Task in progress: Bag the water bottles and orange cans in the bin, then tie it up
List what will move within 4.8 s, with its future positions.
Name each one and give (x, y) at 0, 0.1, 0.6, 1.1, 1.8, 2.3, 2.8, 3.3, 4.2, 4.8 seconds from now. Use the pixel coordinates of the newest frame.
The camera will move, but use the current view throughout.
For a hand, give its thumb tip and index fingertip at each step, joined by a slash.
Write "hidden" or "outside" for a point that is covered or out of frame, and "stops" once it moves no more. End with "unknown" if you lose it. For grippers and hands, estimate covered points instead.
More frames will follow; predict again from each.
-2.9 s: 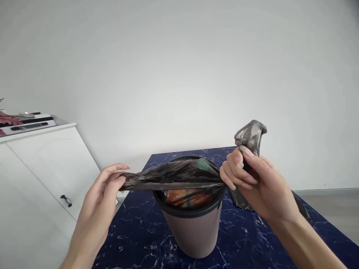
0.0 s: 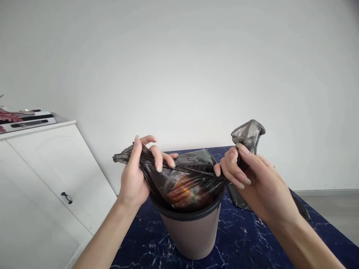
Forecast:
black trash bag filled with bottles and cans: (186, 183) (189, 183) (200, 203) (187, 199) (173, 196) (172, 207) (179, 200) (175, 202) (172, 207) (168, 220)
left hand: (139, 136)/(158, 143) (142, 135)/(159, 146) (203, 161)/(198, 194) (170, 133)/(176, 149) (144, 120)/(152, 124) (158, 129)/(154, 161) (187, 151)/(178, 167) (196, 154)/(195, 154) (144, 145)/(154, 170) (175, 149)/(178, 166)
right hand: (240, 143)/(238, 170) (242, 143)/(238, 166) (224, 158)/(217, 177) (192, 140)/(191, 156) (186, 103)/(189, 113) (180, 122)/(179, 131) (188, 117)/(182, 133) (165, 151)/(160, 136) (177, 138)/(183, 147) (131, 212)/(142, 183)

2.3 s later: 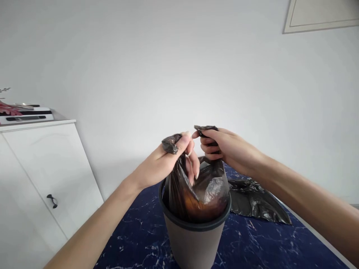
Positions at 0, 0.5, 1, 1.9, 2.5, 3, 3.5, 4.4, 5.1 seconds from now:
black trash bag filled with bottles and cans: (199, 193) (200, 191) (200, 191) (195, 195) (196, 203) (193, 199) (196, 205) stops
left hand: (196, 136)/(189, 158) (207, 153)/(197, 166) (214, 156)/(210, 157) (176, 147)/(180, 167) (202, 151)/(201, 164) (180, 148)/(171, 136) (197, 185)/(179, 187) (187, 167)/(193, 177) (189, 170)/(188, 171)
right hand: (200, 132)/(201, 138) (208, 129)/(200, 140) (199, 151)/(187, 141) (198, 144)/(201, 151) (168, 195)/(166, 178) (171, 160)/(175, 181) (176, 156)/(184, 174) (197, 167)/(197, 169) (204, 171)/(197, 179)

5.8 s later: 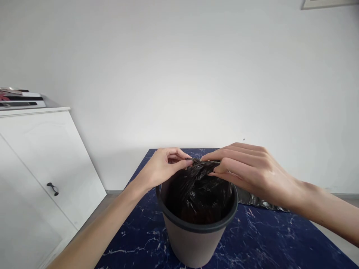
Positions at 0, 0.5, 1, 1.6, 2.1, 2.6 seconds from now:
left hand: (195, 162)/(191, 165) (189, 163)/(186, 166) (171, 163)/(169, 167) (181, 151)/(178, 162) (192, 171)/(185, 180) (187, 174)/(182, 183)
right hand: (216, 168)/(220, 177) (220, 183)/(225, 194) (231, 192)/(237, 202) (227, 182)/(234, 178) (230, 190)/(241, 182) (229, 187)/(233, 183)

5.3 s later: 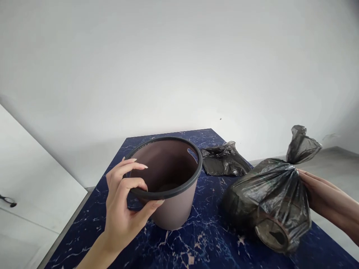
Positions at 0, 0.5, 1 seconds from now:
left hand: (159, 190)/(147, 192) (154, 187)/(144, 186) (166, 195)/(139, 175)

